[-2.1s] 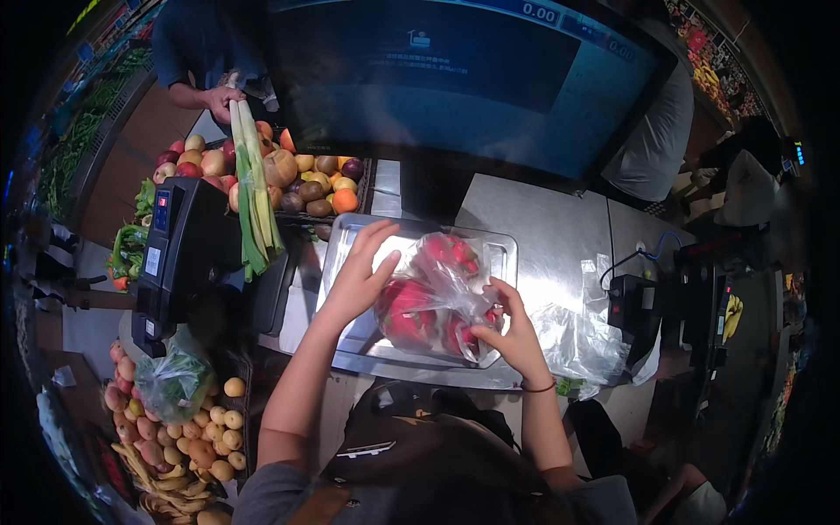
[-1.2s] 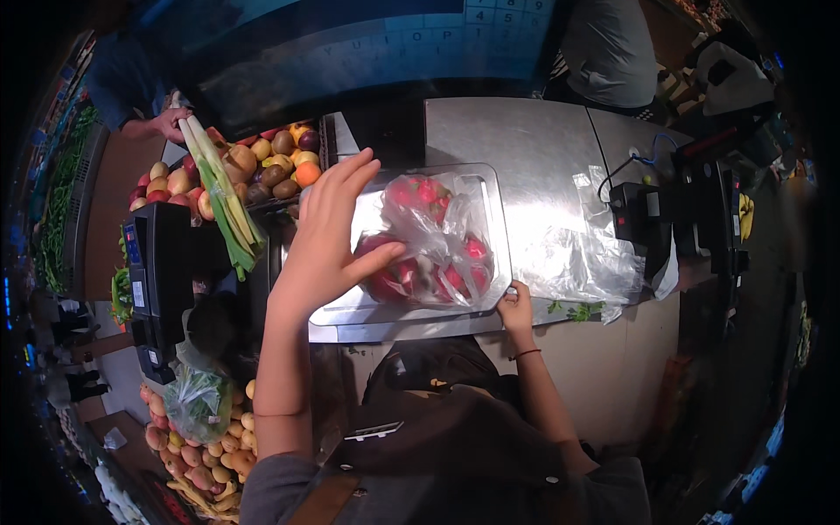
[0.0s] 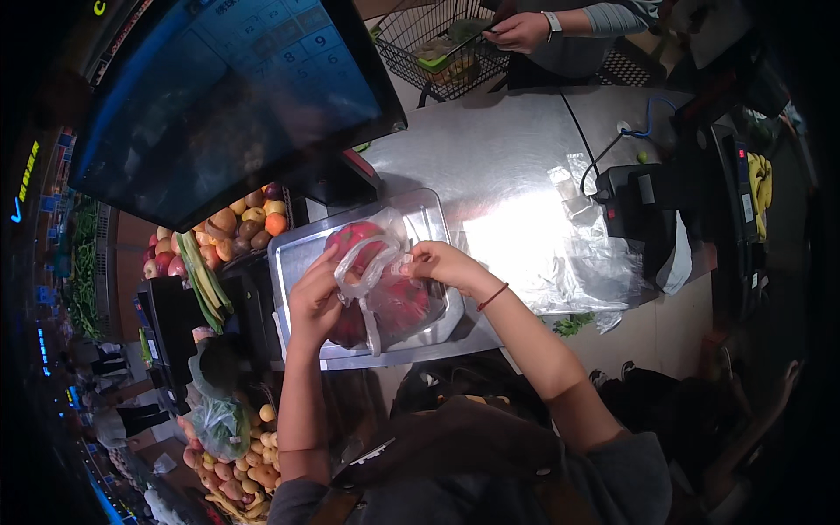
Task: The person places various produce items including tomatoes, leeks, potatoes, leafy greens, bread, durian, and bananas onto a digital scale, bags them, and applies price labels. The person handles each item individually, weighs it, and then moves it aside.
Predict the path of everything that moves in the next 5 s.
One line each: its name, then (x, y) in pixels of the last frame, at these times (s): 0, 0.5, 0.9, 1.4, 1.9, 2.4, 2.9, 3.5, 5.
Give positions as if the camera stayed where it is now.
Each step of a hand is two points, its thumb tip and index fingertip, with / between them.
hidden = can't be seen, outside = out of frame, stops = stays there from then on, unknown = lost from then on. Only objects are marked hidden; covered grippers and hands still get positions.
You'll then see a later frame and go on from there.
clear bag of red dragon fruit: (378, 285) (526, 166) (505, 165) hidden hidden hidden hidden hidden hidden
bunch of long leeks: (203, 276) (203, 276) (203, 276) (194, 246) (245, 330) (325, 372) (358, 296) (352, 303) (373, 294)
large clear plastic bag: (147, 206) (147, 206) (147, 206) (147, 206) (147, 206) (147, 206) (147, 206) (147, 206) (235, 260)
left hand: (347, 285)/(353, 278) (517, 123)/(527, 108) (529, 124)/(529, 120) (246, 280)/(214, 274) (290, 443)/(265, 417) (302, 454)/(284, 424) (289, 351)/(288, 319) (295, 355)/(280, 311) (194, 278)/(205, 257)
right hand: (401, 269)/(405, 269) (571, 172)/(562, 160) (557, 185)/(557, 170) (389, 293)/(384, 291) (222, 266)/(244, 240) (324, 289)/(328, 268) (466, 216)/(462, 221) (494, 254)/(486, 265) (473, 327)/(475, 322)

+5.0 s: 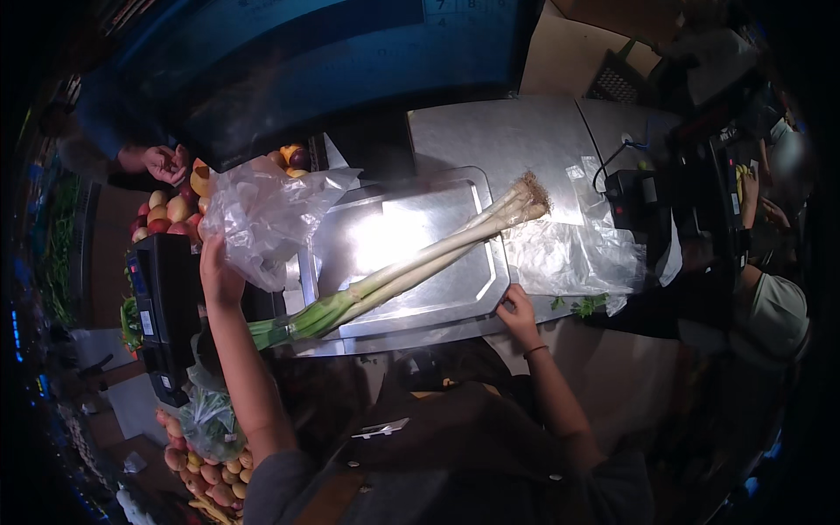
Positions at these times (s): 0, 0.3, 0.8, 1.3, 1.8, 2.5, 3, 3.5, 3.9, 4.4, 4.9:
bunch of long leeks: (400, 273) (400, 273) (400, 273) (397, 269) (414, 252) (401, 246) (425, 305) (425, 313) (435, 262) (427, 261) (410, 268)
large clear plastic bag: (272, 217) (397, 265) (609, 155) (608, 153) (546, 206) (524, 225) (476, 202) (563, 281) (537, 248) (516, 256) (505, 237)
white price label: hidden (548, 289) (732, 259) (683, 174) (512, 245) (769, 310) (486, 109) (571, 203) (564, 246) (555, 284) (587, 166)
left hand: (214, 236)/(228, 213) (337, 306)/(379, 262) (614, 202)/(614, 175) (467, 254)/(465, 212) (497, 227)/(487, 174) (490, 193)/(482, 174) (519, 293)/(537, 270) (524, 293)/(543, 239) (506, 227)/(524, 197) (434, 216)/(430, 210) (494, 253)/(492, 229)
right hand: (501, 306)/(503, 302) (548, 299)/(547, 294) (652, 282)/(712, 227) (645, 183)/(673, 177) (516, 290)/(511, 256) (636, 356)/(757, 288) (524, 196)/(494, 125) (533, 286)/(535, 224) (552, 288)/(567, 261) (562, 294)/(552, 274) (521, 200)/(570, 165)

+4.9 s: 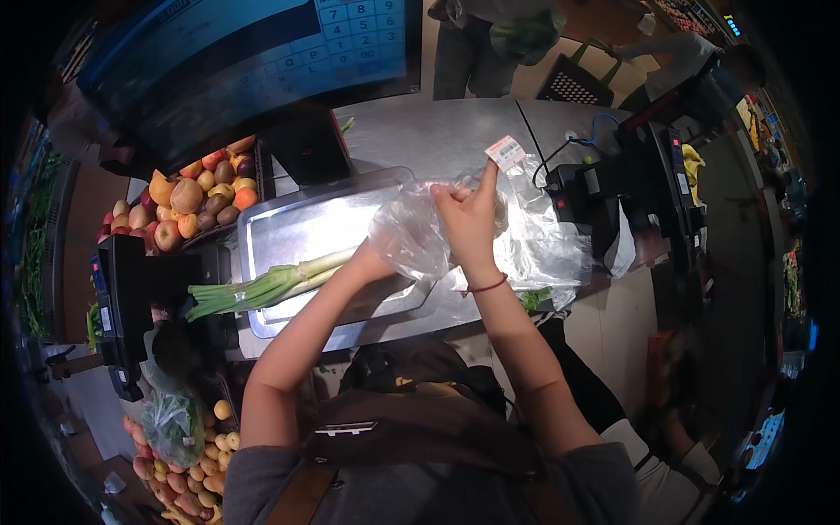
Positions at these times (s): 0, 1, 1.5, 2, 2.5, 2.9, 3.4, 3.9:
bunch of long leeks: (339, 265) (337, 236) (333, 254) (334, 253) (327, 254) (334, 259) (332, 260) (320, 258)
large clear plastic bag: (427, 230) (472, 198) (468, 218) (438, 220) (436, 218) (454, 213) (451, 213) (445, 202)
white price label: (505, 154) (471, 155) (455, 155) (453, 162) (448, 205) (429, 226) (429, 228) hidden
left hand: (420, 248)/(419, 225) (407, 225)/(405, 185) (409, 234)/(415, 210) (416, 206)/(408, 206) (415, 197)/(403, 201) (419, 206)/(402, 208) (417, 207)/(402, 213) (401, 193)/(405, 196)
right hand: (436, 191)/(489, 155) (488, 237)/(462, 214) (423, 207)/(454, 161) (448, 217)/(449, 174) (442, 233)/(438, 201) (430, 241)/(428, 237) (429, 236)/(442, 240) (405, 237)/(406, 194)

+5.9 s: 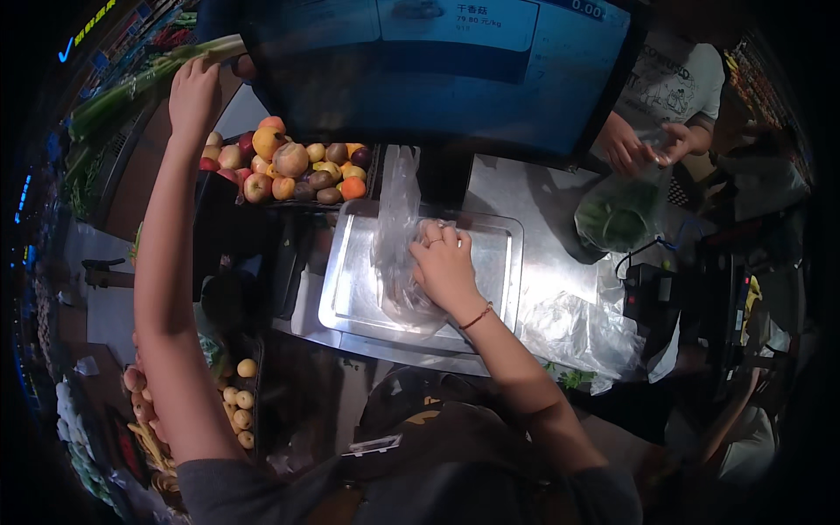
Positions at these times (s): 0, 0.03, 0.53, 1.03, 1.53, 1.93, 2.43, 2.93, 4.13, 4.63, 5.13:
bunch of long leeks: (164, 76) (160, 57) hidden hidden hidden hidden hidden hidden hidden hidden hidden
clear bag of brown mushrooms: (409, 269) (411, 272) (430, 290) (389, 294) (427, 323) (415, 298) (435, 316) (423, 293) (423, 293) (425, 299) (473, 301)
white price label: hidden hidden hidden hidden hidden hidden hidden hidden (508, 345) (461, 366) (555, 318)
left hand: (212, 82)/(214, 69) (220, 92)/(221, 82) (398, 258)/(397, 247) (290, 254)/(292, 249) (367, 334)/(395, 291) (338, 295)/(328, 306) (417, 296)/(398, 266) (333, 277)/(328, 251) (400, 317)/(412, 229) (392, 297)/(408, 258) (449, 276)/(455, 265)
right hand: (416, 272)/(415, 252) (421, 274)/(421, 256) (397, 248)/(413, 241) (510, 185)/(537, 200) (379, 382)/(441, 215) (510, 272)/(507, 255) (415, 288)/(432, 204) (391, 144)/(381, 106) (494, 345)/(506, 338) (473, 370)/(478, 368) (470, 321)/(473, 309)

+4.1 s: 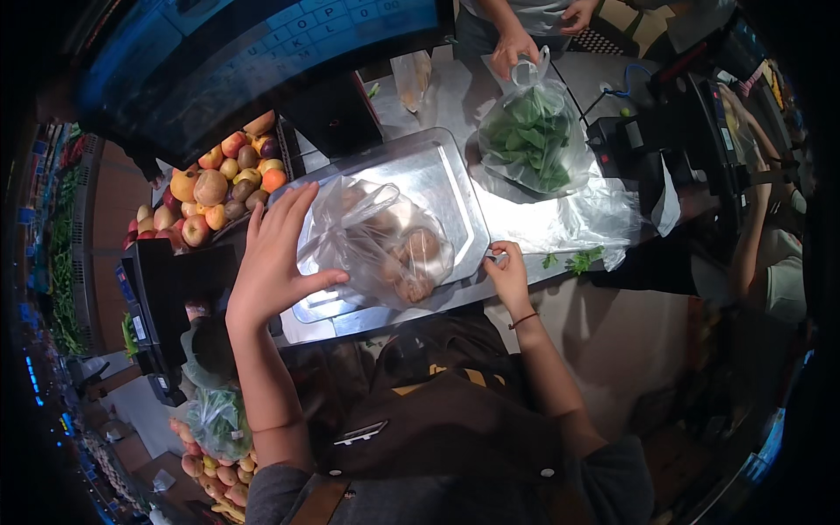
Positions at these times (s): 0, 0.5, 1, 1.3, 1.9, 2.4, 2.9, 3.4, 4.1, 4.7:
clear bag of brown mushrooms: (383, 247) (382, 250) (408, 234) (506, 114) (510, 121) (561, 27) stops
clear bag of bok choy: (532, 138) (532, 138) (532, 138) (549, 61) (678, 158) (442, 201) (366, 234) (349, 238) (355, 253) (389, 209)
white price label: (496, 256) (451, 300) (515, 204) (576, 96) hidden hidden hidden hidden hidden hidden
left hand: (348, 281)/(314, 187) (343, 264)/(340, 218) (370, 213)/(371, 199) (490, 79)/(490, 53) (535, 69)/(530, 61) (450, 156)/(421, 99) (309, 215)/(306, 215) (244, 233)/(272, 234) (312, 192)/(303, 151) (326, 227)/(317, 205)
right hand: (482, 263)/(491, 249) (465, 298)/(469, 294) (429, 250)/(426, 236) (547, 57)/(562, 46) (719, 130)/(712, 123) (469, 150)/(455, 139) (307, 163)/(321, 160) (358, 125)/(366, 143) (340, 177)/(322, 147) (437, 155)/(428, 150)

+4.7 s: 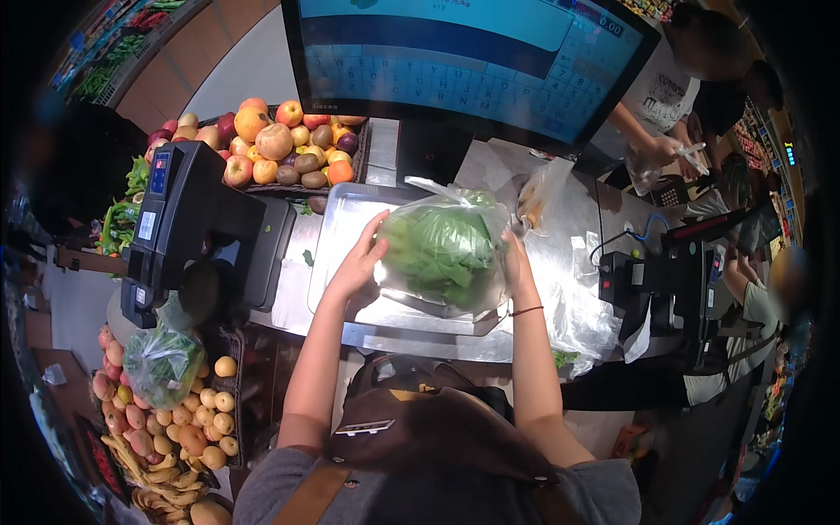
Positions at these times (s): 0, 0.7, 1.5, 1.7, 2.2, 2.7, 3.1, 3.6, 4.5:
clear bag of bok choy: (444, 252) (428, 259) (428, 259) (428, 259) (430, 258) (466, 281) (582, 269) (609, 223) (617, 212)
clear bag of ginger: (541, 197) (541, 197) (541, 197) (541, 197) (541, 197) (541, 197) (541, 197) (541, 197) (506, 270)
white price label: hidden hidden hidden hidden (468, 357) (487, 303) (593, 291) (626, 236) hidden
left hand: (390, 239)/(385, 216) (365, 132)/(365, 96) (420, 197)/(424, 161) (413, 190)/(415, 160) (424, 208)/(426, 196) (489, 239)/(478, 242) (592, 219)/(586, 228) (591, 223)/(590, 218) (481, 249)/(481, 242)
right hand: (503, 229)/(493, 220) (516, 281)/(507, 270) (480, 335)/(490, 323) (481, 331)/(489, 324) (478, 358)/(479, 356) (492, 305)/(503, 297) (581, 300)/(597, 280) (601, 240)/(612, 228) (516, 205)/(511, 202)

